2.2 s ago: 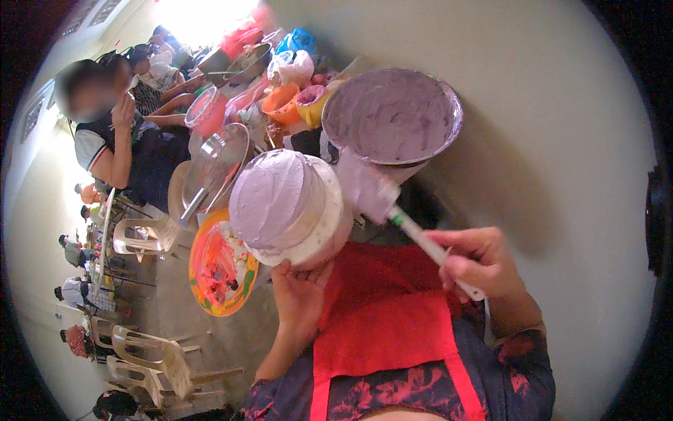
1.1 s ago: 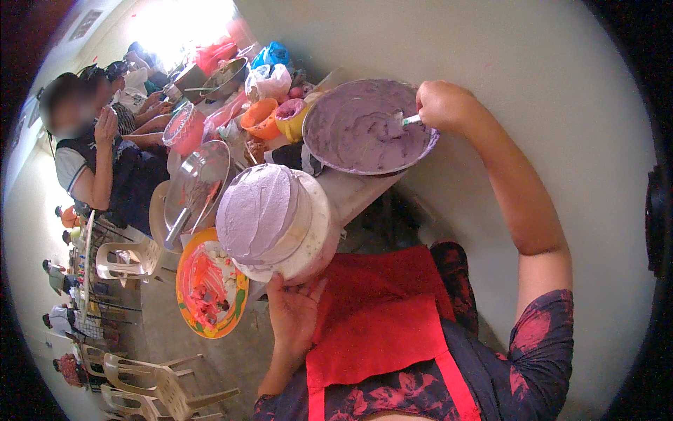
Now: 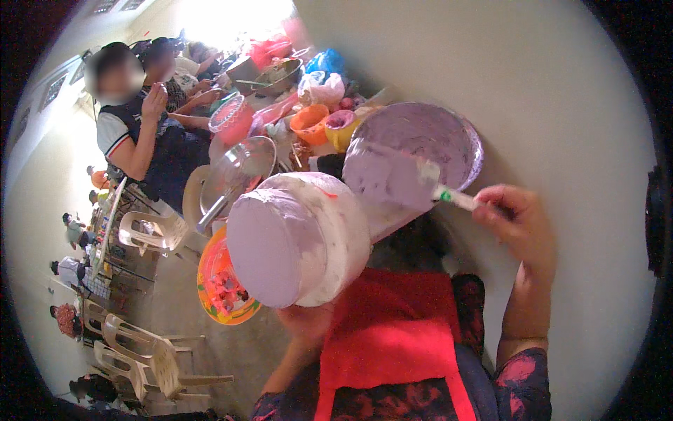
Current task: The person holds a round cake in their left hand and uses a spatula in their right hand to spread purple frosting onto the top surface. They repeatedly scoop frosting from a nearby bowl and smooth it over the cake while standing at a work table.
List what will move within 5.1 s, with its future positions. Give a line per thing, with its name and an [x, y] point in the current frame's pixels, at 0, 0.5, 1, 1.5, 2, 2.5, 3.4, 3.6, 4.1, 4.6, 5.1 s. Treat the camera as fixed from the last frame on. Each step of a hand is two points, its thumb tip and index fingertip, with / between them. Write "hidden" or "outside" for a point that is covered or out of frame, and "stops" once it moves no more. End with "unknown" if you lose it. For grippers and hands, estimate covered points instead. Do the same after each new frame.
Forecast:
purple frosted cake on white turntable: [292, 241] [285, 238] [275, 231] [274, 232] [273, 232] [272, 233] [270, 233] [264, 231] [273, 240] stops
white-handled spatula: [440, 193] [364, 230] [371, 271] [388, 239] [368, 254] [365, 292] [354, 251] [355, 266] [379, 243] [378, 236] [364, 259]
right hand: [478, 213]/[479, 205] [425, 274]/[415, 251] [430, 307]/[418, 285] [447, 278]/[430, 254] [431, 284]/[413, 263] [423, 304]/[407, 291] [401, 291]/[388, 270] [404, 300]/[392, 280] [431, 279]/[416, 256] [434, 270]/[418, 247] [418, 285]/[402, 269]

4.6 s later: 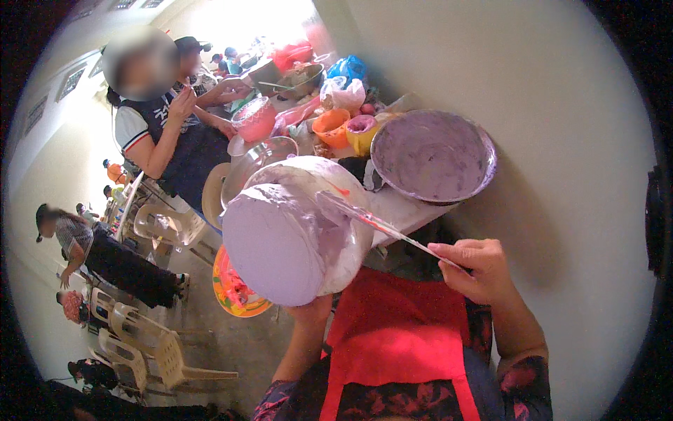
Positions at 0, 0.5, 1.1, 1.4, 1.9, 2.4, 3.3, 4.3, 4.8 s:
purple frosted cake on white turntable: [292, 234] [290, 233] [292, 217] [285, 213] [286, 224] [287, 221] [281, 224] [277, 210] [293, 225]
white-handled spatula: [394, 234] [380, 255] [366, 262] [377, 272] [393, 231] [396, 256] [380, 239] [397, 242] [398, 230]
left hand: [273, 284]/[289, 248] [273, 280]/[290, 247] [290, 272]/[306, 240] [281, 270]/[301, 239] [270, 276]/[290, 239] [271, 278]/[293, 241] [277, 280]/[286, 242] [285, 267]/[297, 233] [279, 272]/[295, 235]
right hand: [446, 268]/[431, 245] [430, 283]/[415, 265] [400, 295]/[393, 275] [414, 297]/[406, 280] [441, 261]/[426, 238] [447, 271]/[434, 255] [419, 273]/[408, 249] [421, 287]/[416, 265] [449, 267]/[434, 244]

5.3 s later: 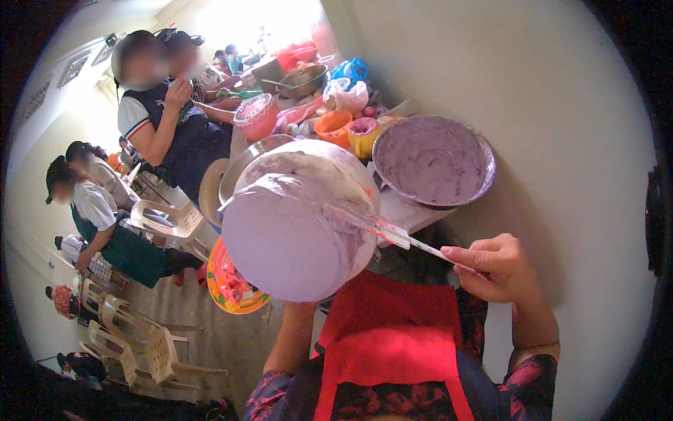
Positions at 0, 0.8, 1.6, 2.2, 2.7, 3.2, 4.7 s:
purple frosted cake on white turntable: [296, 224] [289, 222] [283, 215] [282, 213] [284, 226] [285, 224] [292, 226]
white-handled spatula: [404, 239] [394, 251] [384, 262] [400, 263] [388, 236] [372, 243] [388, 248]
left hand: [275, 266]/[293, 230] [270, 265]/[289, 230] [266, 264]/[282, 231] [273, 266]/[286, 235] [273, 271]/[286, 236] [278, 280]/[285, 245] [279, 263]/[291, 228]
right hand: [463, 270]/[444, 250] [449, 282]/[432, 261] [431, 292]/[417, 271] [433, 294]/[426, 274] [428, 283]/[417, 254] [411, 287]/[402, 257] [440, 277]/[424, 256]

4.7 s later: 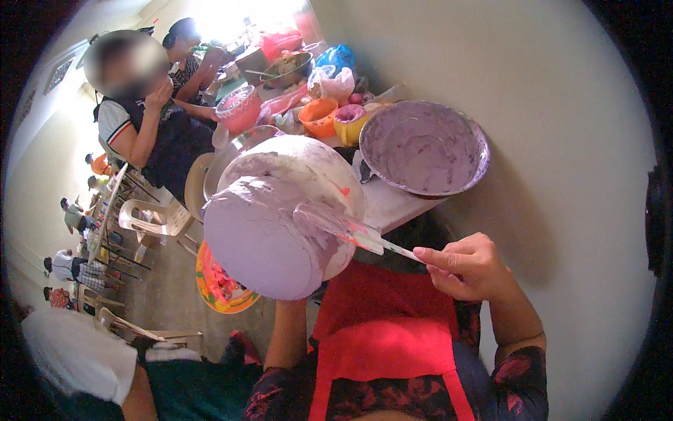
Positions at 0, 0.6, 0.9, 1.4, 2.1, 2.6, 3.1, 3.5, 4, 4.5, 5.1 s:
purple frosted cake on white turntable: [279, 220] [276, 216] [274, 214] [275, 215] [258, 211] [258, 211] [261, 215] [258, 213] [254, 209] hidden hidden
white-handled spatula: [379, 242] [381, 255] [390, 266] [383, 233] [355, 244] [369, 231] [357, 227] [355, 243] [352, 262] [371, 240] [369, 247]
left hand: [267, 259]/[279, 222] [269, 254]/[282, 220] [268, 255]/[279, 222] [269, 253]/[279, 221] [256, 266]/[263, 232] [251, 268]/[263, 229] [252, 274]/[264, 235] [252, 272]/[264, 230] [250, 266]/[264, 229] unknown
right hand: [435, 271]/[417, 251] [430, 281]/[415, 263] [437, 286]/[423, 271] [425, 273]/[415, 247] [398, 288]/[388, 263] [413, 275]/[400, 243] [409, 276]/[395, 245] [401, 287]/[390, 261] [399, 295]/[386, 276] [412, 279]/[401, 253] [424, 277]/[408, 256]

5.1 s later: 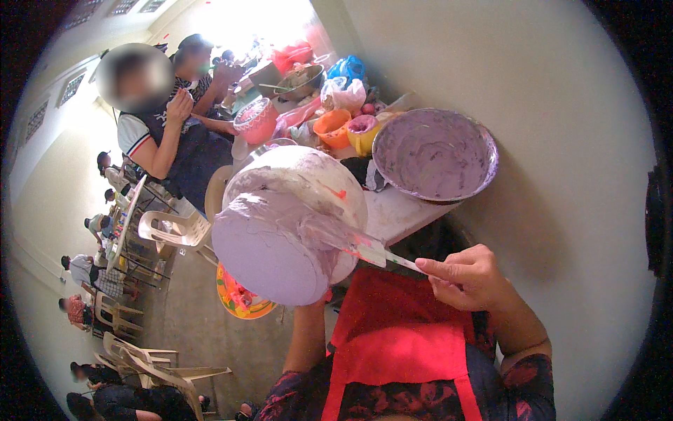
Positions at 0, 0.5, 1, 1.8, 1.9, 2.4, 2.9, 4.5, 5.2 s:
purple frosted cake on white turntable: hidden [284, 225] [301, 230] [320, 222] [321, 221] [327, 217] [327, 218] [328, 220] [327, 226]
white-handled spatula: [382, 254] [379, 266] [409, 253] [385, 219] [384, 219] [387, 216] [389, 218] [383, 244] [387, 224]
right hand: [436, 281]/[419, 261] [426, 293]/[413, 274] [438, 292]/[431, 269] [413, 264]/[403, 242] [410, 264]/[399, 242] [410, 263]/[402, 242] [414, 266]/[403, 242] [406, 301]/[396, 267] [420, 278]/[409, 246]

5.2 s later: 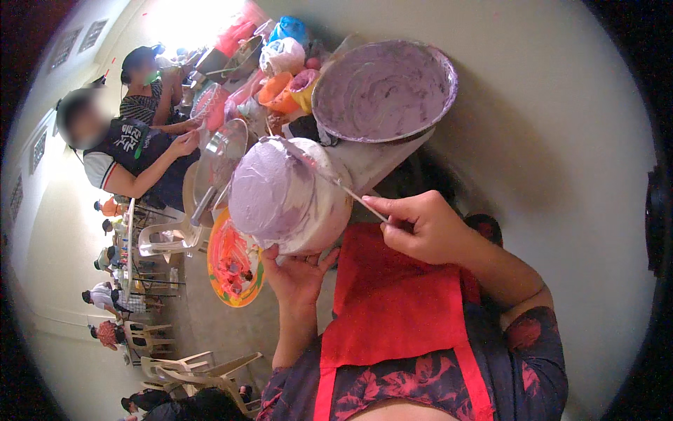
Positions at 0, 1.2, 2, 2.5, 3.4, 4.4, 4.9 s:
purple frosted cake on white turntable: [286, 196] [273, 210] [250, 192] [252, 205] [279, 225] [244, 202] [257, 221]
white-handled spatula: [335, 181] [340, 186] [313, 216] [349, 177] [316, 184] [323, 244] [313, 181]
left hand: [271, 245]/[298, 225] [259, 263]/[275, 230] [261, 257]/[270, 217] [240, 267]/[257, 221] [245, 262]/[268, 226] [233, 259]/[253, 221] [238, 259]/[255, 221]
right hand: [387, 233]/[367, 200] [402, 225]/[376, 205] [373, 274]/[346, 238] [433, 242]/[398, 200] [429, 200]/[382, 184] [402, 272]/[369, 253] [425, 215]/[379, 188]

